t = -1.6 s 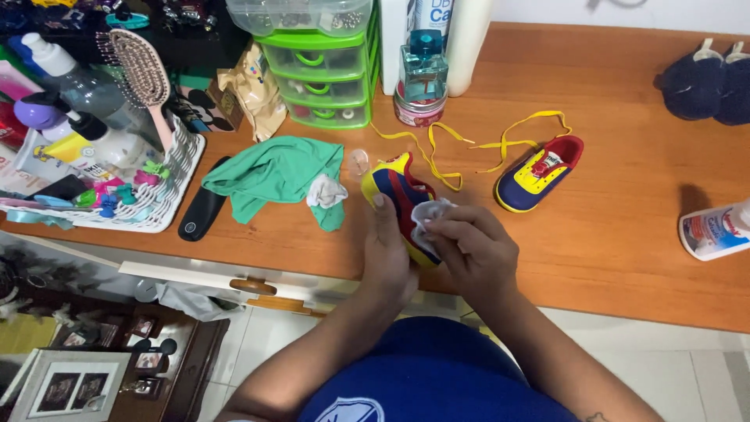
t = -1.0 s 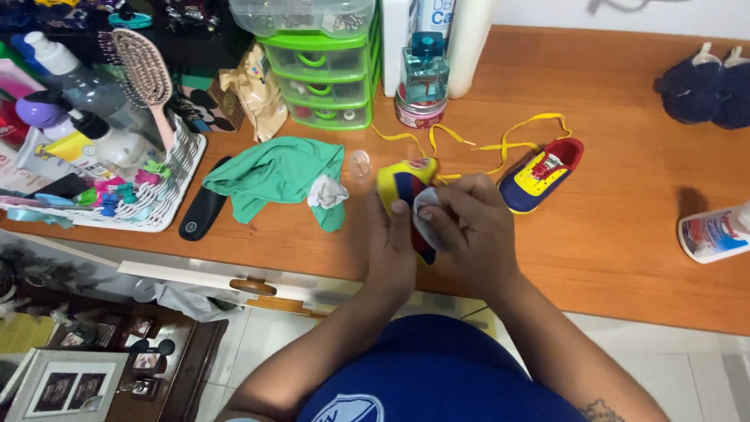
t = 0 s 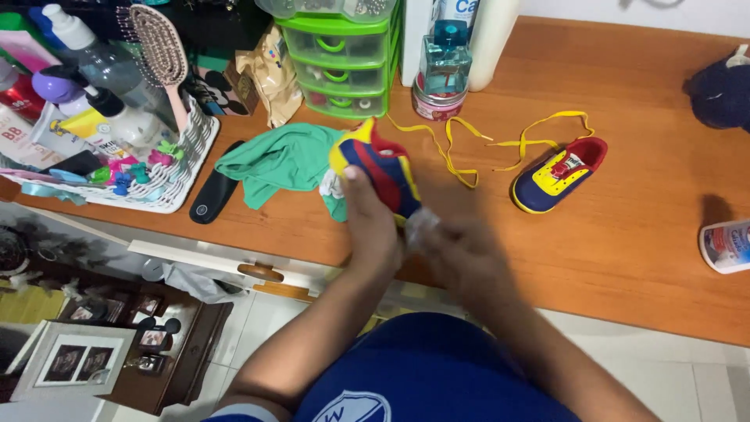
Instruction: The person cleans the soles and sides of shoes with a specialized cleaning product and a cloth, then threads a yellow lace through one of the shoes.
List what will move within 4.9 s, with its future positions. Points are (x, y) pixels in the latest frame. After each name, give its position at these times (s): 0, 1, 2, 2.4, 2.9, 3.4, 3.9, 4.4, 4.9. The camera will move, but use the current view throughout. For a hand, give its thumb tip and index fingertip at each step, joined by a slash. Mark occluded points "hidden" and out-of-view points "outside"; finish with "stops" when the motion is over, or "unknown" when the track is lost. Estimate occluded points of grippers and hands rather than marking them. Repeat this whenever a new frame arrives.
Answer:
navy, yellow and red baby shoe: (377, 171) (418, 181) (445, 213) (432, 197) (446, 213) (451, 214) (425, 204) (441, 212) (448, 209)
white cleaning wipe: (420, 227) (442, 212) (480, 232) (463, 249) (476, 180) (535, 161) (496, 238) (459, 179) (472, 170)
left hand: (346, 167)/(377, 150) (381, 175)/(442, 167) (401, 181)/(443, 177) (388, 163)/(412, 152) (469, 217)/(460, 183) (455, 211)/(454, 178) (424, 191)/(423, 167) (450, 201)/(438, 172) (457, 214)/(431, 183)
right hand: (426, 249)/(417, 224) (425, 255)/(431, 234) (489, 206)/(492, 202) (477, 227)/(477, 223) (473, 205)/(475, 169) (526, 196)/(516, 178) (500, 236)/(494, 206) (479, 193)/(468, 172) (499, 189)/(467, 176)

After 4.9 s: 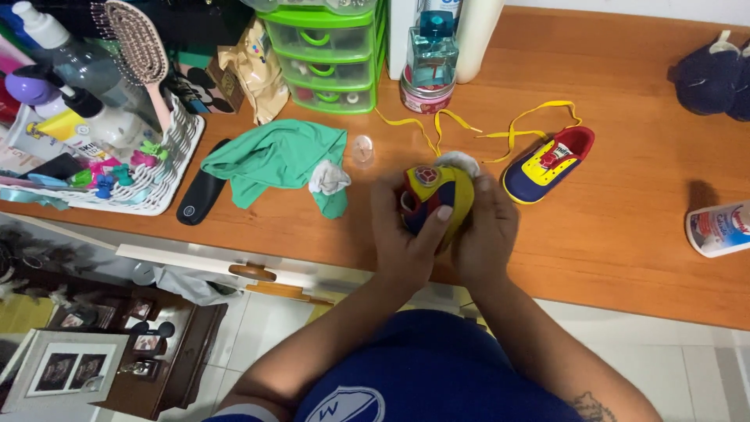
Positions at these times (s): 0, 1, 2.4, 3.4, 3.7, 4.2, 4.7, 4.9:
navy, yellow and red baby shoe: (437, 204) (437, 201) (430, 199) (465, 225) (468, 238) (447, 211) (437, 217) (440, 213)
white cleaning wipe: (461, 164) (474, 214) (458, 226) (479, 194) (487, 214) (528, 204) (455, 223) (458, 214)
left hand: (446, 208)/(420, 178) (431, 201)/(417, 163) (433, 201)/(417, 168) (480, 245)/(455, 201) (473, 252)/(472, 205) (470, 239)/(435, 184) (432, 227)/(446, 197) (442, 218)/(440, 191)
right hand: (488, 183)/(455, 170) (503, 193)/(502, 153) (466, 204)/(451, 185) (505, 201)/(485, 182) (504, 222)/(484, 195) (522, 191)/(514, 196) (446, 220)/(445, 193) (444, 217)/(444, 185)

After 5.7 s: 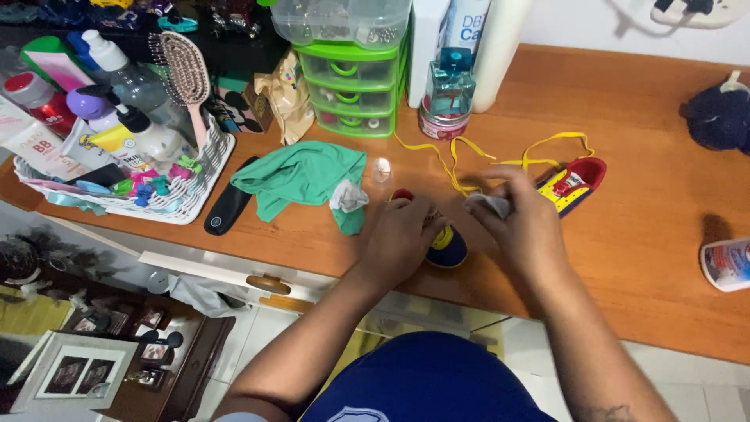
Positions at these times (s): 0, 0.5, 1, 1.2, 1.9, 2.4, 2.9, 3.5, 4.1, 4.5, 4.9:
navy, yellow and red baby shoe: (436, 236) (444, 237) (449, 238) (443, 236) (451, 242) (449, 231) (429, 226) (421, 197) stops
navy, yellow and red baby shoe: (570, 186) (570, 186) (570, 186) (570, 186) (570, 186) (570, 186) (570, 186) (530, 265) (517, 253) (511, 229) (511, 228)
white cleaning wipe: (489, 206) (447, 211) (450, 207) (452, 205) (453, 203) (456, 237) (543, 254) (544, 264) (519, 269) (529, 207) (531, 259)
left hand: (450, 218)/(435, 215) (432, 209)/(440, 178) (445, 200)/(442, 173) (436, 190)/(445, 172) (457, 200)/(451, 167) (463, 204)/(460, 172) (448, 211)/(436, 171) (519, 269)/(527, 218) (525, 288)/(509, 201) (520, 270)/(492, 187) (531, 284)/(494, 184)
right hand: (471, 206)/(489, 178) (458, 240)/(445, 212) (498, 253)/(486, 231) (455, 241)/(436, 216) (468, 241)/(454, 199) (468, 273)/(448, 249) (549, 260)/(545, 243) (533, 253)/(532, 245) (527, 265)/(529, 233) (533, 209)/(524, 199) (534, 278)/(520, 254)

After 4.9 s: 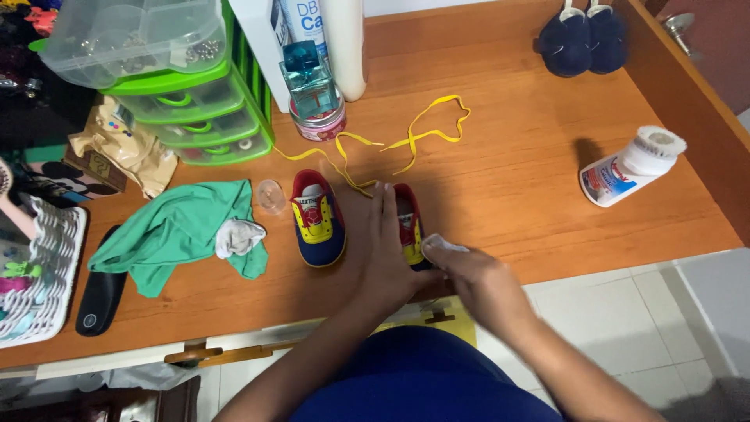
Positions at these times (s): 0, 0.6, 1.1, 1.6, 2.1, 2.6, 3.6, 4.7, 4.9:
navy, yellow and red baby shoe: (409, 231) (411, 230) (415, 238) (400, 220) (407, 244) (401, 259) (406, 237) stops
white cleaning wipe: (442, 247) (432, 231) (448, 222) (428, 230) (436, 254) (462, 264) (434, 211) (442, 190) (426, 194)
left hand: (449, 272)/(384, 185) (448, 277)/(384, 189) (453, 305)/(393, 194) (437, 283)/(394, 208) (414, 245)/(396, 223) (391, 283)/(393, 243) (418, 261)/(402, 230) (419, 274)/(392, 228) (419, 276)/(395, 229)
right hand: (450, 266)/(430, 246) (435, 255)/(417, 234) (464, 247)/(442, 223) (439, 273)/(418, 252) (412, 310)/(406, 277) (470, 288)/(454, 279) (449, 241)/(440, 226) (446, 204)/(434, 192) (435, 210)/(418, 197)

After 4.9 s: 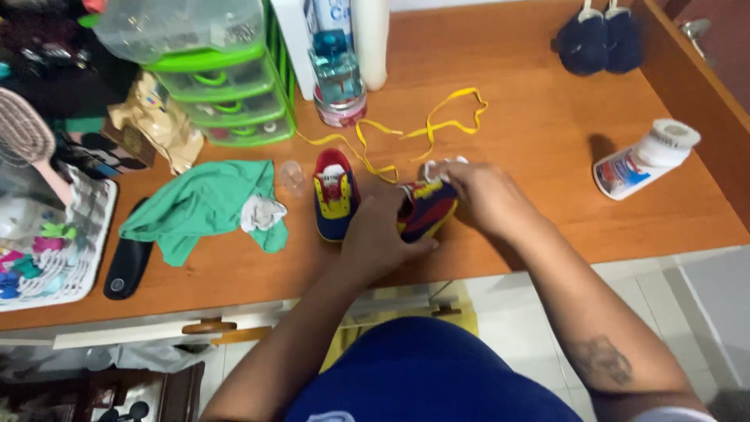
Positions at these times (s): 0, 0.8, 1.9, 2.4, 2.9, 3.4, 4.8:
navy, yellow and red baby shoe: (425, 209) (419, 198) (432, 205) (390, 181) (400, 189) (415, 189) (379, 197)
white cleaning wipe: (443, 169) (443, 185) (428, 199) (429, 177) (431, 169) (460, 138) (456, 195)
left hand: (433, 248)/(411, 203) (430, 242)/(407, 197) (404, 214)/(423, 208) (386, 204)/(392, 175) (398, 212)/(360, 198) (408, 213)/(395, 177) (356, 201)/(369, 170)
right hand: (451, 185)/(435, 172) (445, 214)/(434, 203) (439, 229)/(434, 209) (419, 205)/(407, 187) (422, 212)/(425, 195) (477, 174)/(463, 150) (470, 185)/(466, 168)

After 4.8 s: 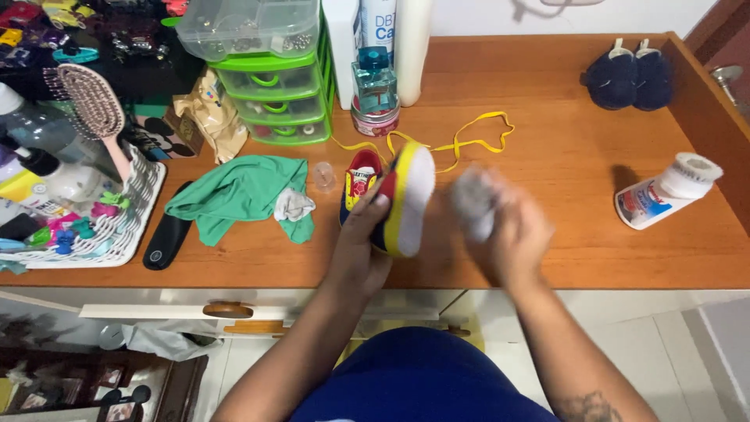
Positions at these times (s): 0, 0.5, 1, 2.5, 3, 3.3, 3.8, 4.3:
navy, yellow and red baby shoe: (403, 199) (425, 212) (401, 190) (389, 177) (421, 216) (443, 243) (438, 227) (428, 226)
white cleaning wipe: (475, 204) (450, 174) (432, 223) (417, 227) (494, 218) (527, 213) stops
left hand: (383, 200)/(396, 175) (407, 210)/(425, 192) (401, 199)/(387, 169) (396, 176)/(384, 156) (409, 243)/(407, 183) (424, 250)/(443, 222) (440, 235)/(426, 206) (426, 231)/(427, 202)
right hand: (488, 196)/(486, 180) (454, 204)/(440, 186) (439, 238)/(423, 227) (429, 260)/(411, 238) (486, 263)/(490, 216) (463, 267)/(462, 199) (431, 256)/(454, 223) (439, 244)/(444, 216)

